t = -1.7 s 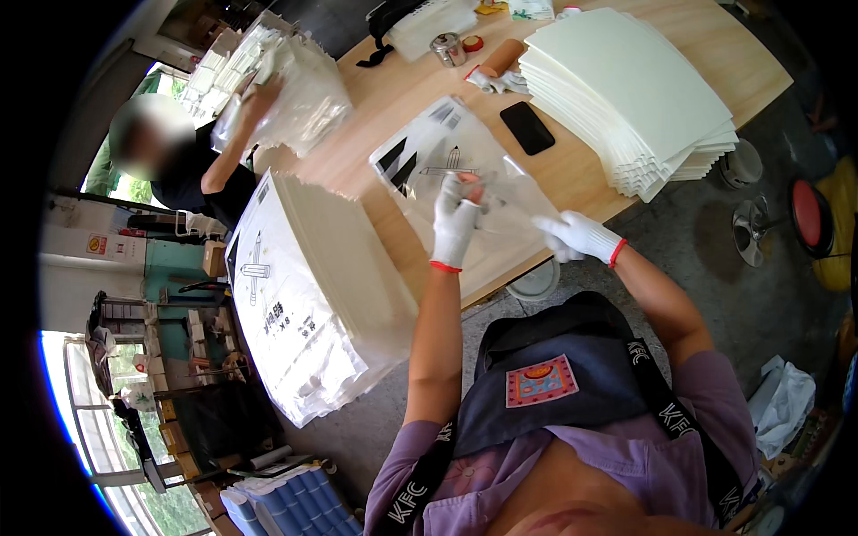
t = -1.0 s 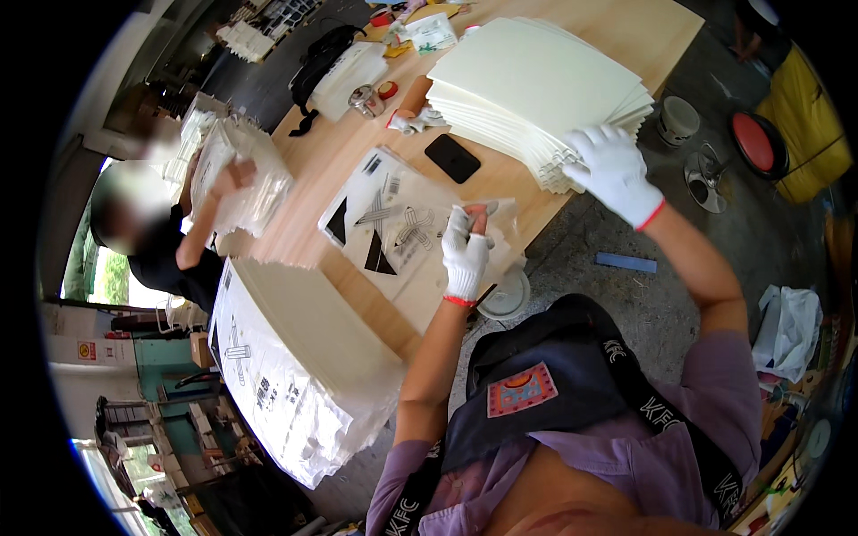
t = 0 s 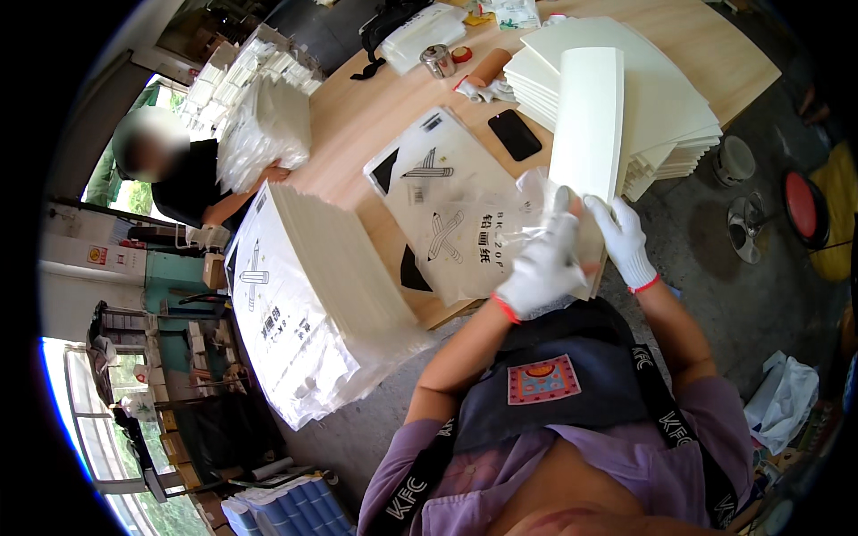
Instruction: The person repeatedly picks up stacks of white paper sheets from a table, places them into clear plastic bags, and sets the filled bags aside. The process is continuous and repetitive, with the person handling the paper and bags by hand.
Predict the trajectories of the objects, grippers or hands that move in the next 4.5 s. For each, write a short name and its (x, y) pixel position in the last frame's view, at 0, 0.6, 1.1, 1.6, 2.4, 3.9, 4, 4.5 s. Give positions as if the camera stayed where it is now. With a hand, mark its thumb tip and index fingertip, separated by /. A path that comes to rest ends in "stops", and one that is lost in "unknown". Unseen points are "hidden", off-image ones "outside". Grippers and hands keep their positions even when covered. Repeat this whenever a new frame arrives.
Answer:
clear printed plastic bag: (480, 241) (433, 224) (457, 214) (477, 257) (475, 240) (266, 238) stops
stack of white paper sheets: (587, 150) (532, 243) (490, 234) (490, 268) (473, 232) hidden hidden hidden
clear printed plastic bag: (440, 181) (440, 181) (440, 181) (440, 181) (440, 181) (440, 181) (440, 181) (473, 207)
left hand: (584, 258)/(572, 202) (533, 309)/(527, 278) (505, 251)/(507, 238) (466, 339)/(459, 346) (469, 312)/(473, 316) (470, 238)/(467, 238) (467, 230)/(467, 234) (450, 212)/(452, 217)
right hand: (588, 206)/(588, 204) (558, 246)/(559, 242) (528, 271)/(520, 254) (573, 291)/(583, 285) (566, 254)/(560, 258) (526, 298)/(533, 299) (523, 282)/(529, 286) (466, 218)/(465, 219)

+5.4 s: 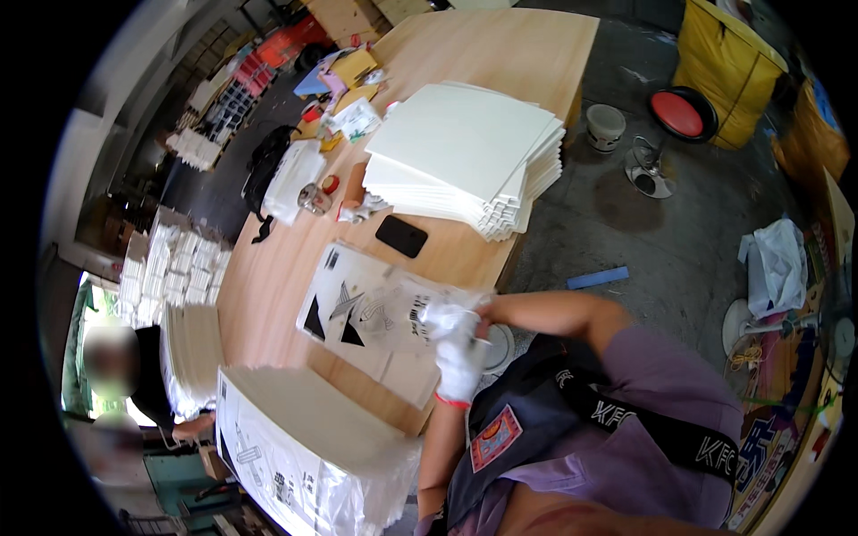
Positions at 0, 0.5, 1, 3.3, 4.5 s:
clear printed plastic bag: (409, 319) (377, 309) (390, 313) (397, 324) (428, 345)
stack of white paper sheets: (456, 138) (452, 140) (450, 244) (428, 341) (420, 333)
left hand: (481, 325)/(483, 314) (438, 279)/(438, 267) (404, 290)/(417, 276) (435, 353)/(436, 341) (462, 428)/(466, 426)
right hand: (453, 330)/(454, 329) (486, 201)/(490, 192) (495, 255)/(491, 232) (454, 364)/(443, 353) (536, 311)/(539, 305)

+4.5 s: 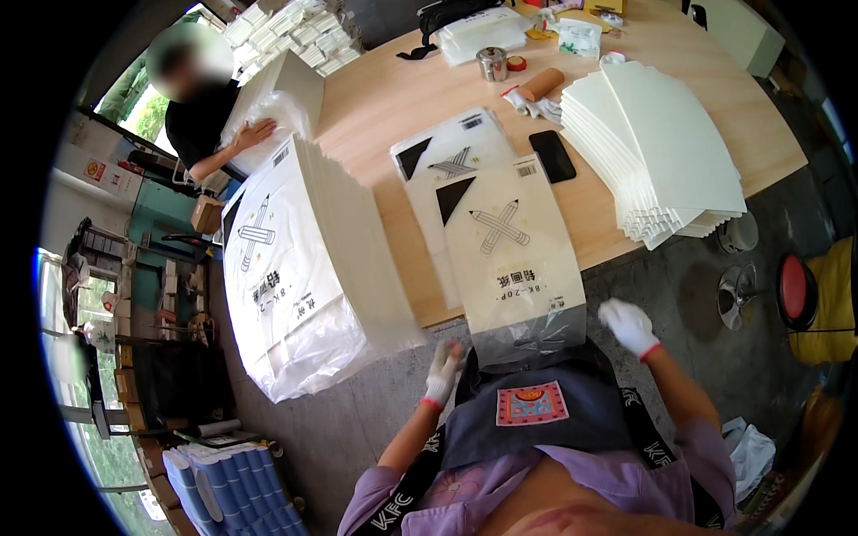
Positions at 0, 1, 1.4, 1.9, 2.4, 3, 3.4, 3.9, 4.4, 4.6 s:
clear printed plastic bag: (509, 261) (274, 280) stops
stack of white paper sheets: (507, 244) (272, 267) stops
clear printed plastic bag: (453, 158) (453, 158) (453, 158) (485, 202) (490, 222) (543, 217) (518, 198) (513, 206) (530, 229) (504, 227)
stack of white paper sheets: (666, 137) (666, 137) (666, 137) (666, 137) (666, 137) (666, 137) (680, 147) (664, 184) (627, 213) (619, 221)
left hand: (459, 347)/(462, 347) (319, 381)/(319, 372) (497, 261)/(489, 259) (495, 249)/(492, 252) (474, 198)/(473, 183) (591, 293)/(601, 284) (565, 239)/(573, 227) (601, 198)/(610, 200) (603, 301)/(603, 239) (536, 214)/(535, 182)
right hand: (603, 315)/(606, 313) (400, 298)/(415, 319) (533, 318)/(532, 332) (518, 266)/(513, 282) (548, 256)/(556, 263) (551, 267)/(549, 260) (651, 200)/(662, 188) (617, 255)/(624, 240) (616, 261)/(623, 242) (626, 281)/(638, 273)

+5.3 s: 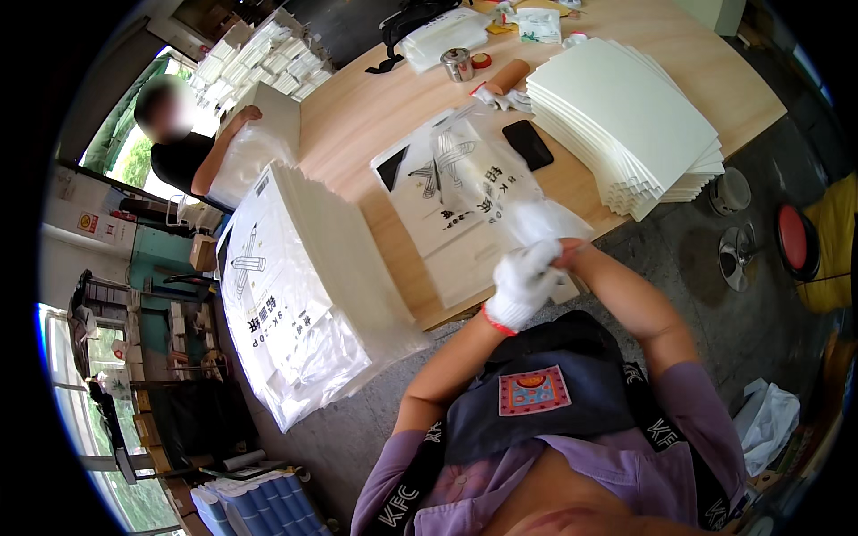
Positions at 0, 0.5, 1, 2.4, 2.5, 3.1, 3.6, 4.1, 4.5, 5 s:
clear printed plastic bag: (485, 181) (478, 238) (496, 281) (273, 294) (273, 286) stops
stack of white paper sheets: (516, 214) (493, 263) (496, 273) (270, 278) stops
clear printed plastic bag: (429, 201) (429, 201) (429, 201) (429, 201) (429, 201) (429, 201) (473, 212) (520, 210) (515, 195) (487, 193)
stack of white paper sheets: (633, 114) (633, 114) (633, 114) (633, 114) (633, 114) (633, 114) (633, 114) (633, 114) (632, 109) (589, 201)
left hand: (554, 265)/(570, 251) (511, 322)/(512, 315) (480, 379)/(468, 385) (280, 389)/(276, 391) (331, 393)/(317, 398) (483, 245)/(483, 244) (460, 189)/(459, 175) (576, 249)/(585, 230) (580, 200)/(581, 185) (542, 218)/(543, 190)
right hand: (522, 229)/(512, 215) (570, 261)/(574, 253) (592, 352)/(599, 351) (349, 317)/(394, 304) (398, 351)/(434, 329) (515, 291)/(521, 303) (533, 233)/(546, 244) (551, 249)/(553, 239) (672, 188)/(672, 176) (660, 218)/(648, 210)

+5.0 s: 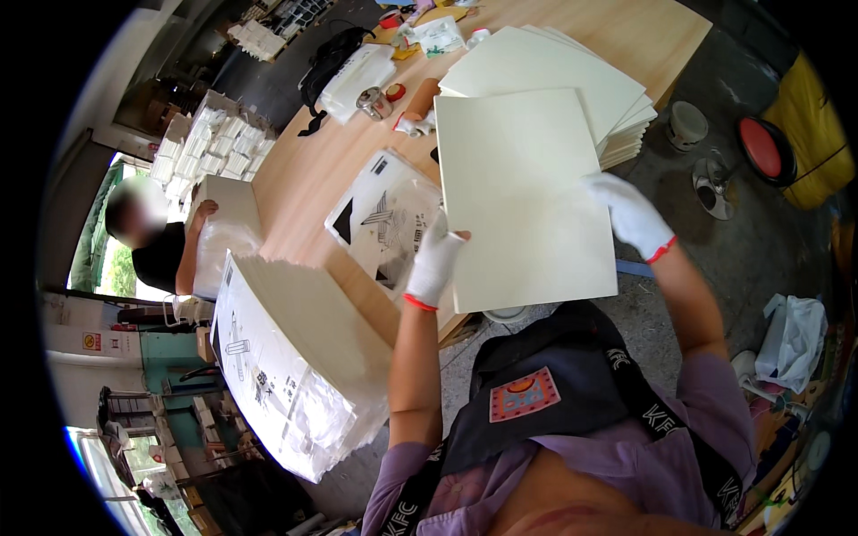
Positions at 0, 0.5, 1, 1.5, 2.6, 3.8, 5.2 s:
clear printed plastic bag: (416, 234) (397, 247) (399, 229) (422, 276) (443, 276) (260, 383) (260, 383)
stack of white paper sheets: (526, 198) (501, 225) (468, 241) (451, 286) (440, 267) (255, 374) (255, 374)
clear printed plastic bag: (369, 225) (369, 225) (369, 225) (369, 225) (369, 225) (369, 225) (409, 239)
left hand: (473, 238)/(469, 210) (370, 250)/(371, 214) (484, 300)/(488, 285) (482, 315)/(483, 307) (439, 347)/(439, 349) (455, 281)/(448, 283) (471, 239)/(471, 230)
right hand: (589, 193)/(577, 189) (552, 251)/(557, 239) (473, 245)/(477, 246) (502, 267)/(495, 247) (524, 281)/(522, 285) (486, 342)/(503, 346) (553, 183)/(554, 164)

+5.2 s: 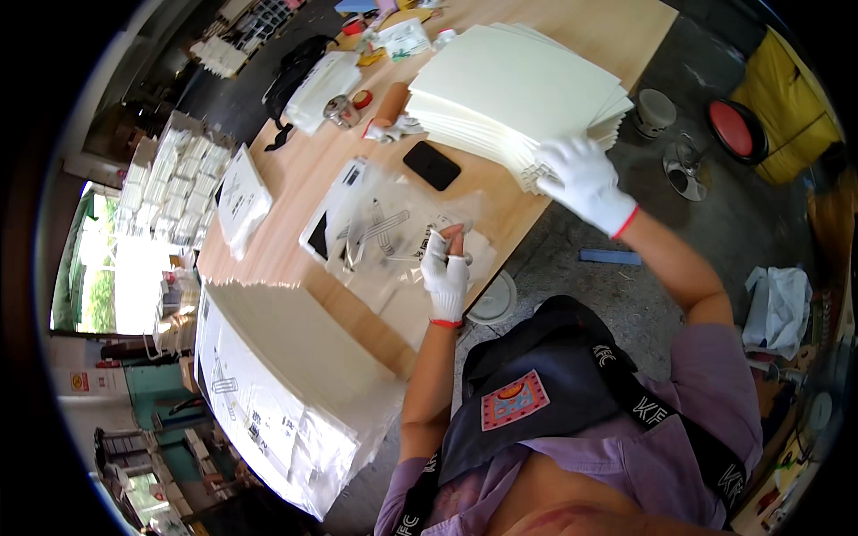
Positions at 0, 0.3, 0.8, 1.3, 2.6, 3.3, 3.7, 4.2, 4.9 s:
clear printed plastic bag: (409, 241) (425, 225) (412, 255) (405, 248) (429, 269) (454, 288) (450, 293) (365, 267) (254, 388)
stack of white paper sheets: (520, 91) (547, 86) (497, 188) (507, 246) (458, 298) (450, 284) (439, 282) (349, 251) (242, 380)
left hand: (462, 237)/(462, 228) (506, 182)/(514, 173) (481, 239)/(461, 204) (391, 238)/(389, 204) (430, 341)/(425, 349) (460, 382)/(454, 385) (448, 384)/(441, 378) (376, 390)/(349, 368) (284, 470)/(281, 471)
right hand: (545, 177)/(545, 157) (567, 162)/(566, 149) (538, 209)/(528, 196) (526, 253)/(530, 245) (519, 263)/(525, 257) (547, 275)/(551, 289) (520, 286)/(507, 288) (455, 239)/(437, 239) (298, 388)/(293, 382)

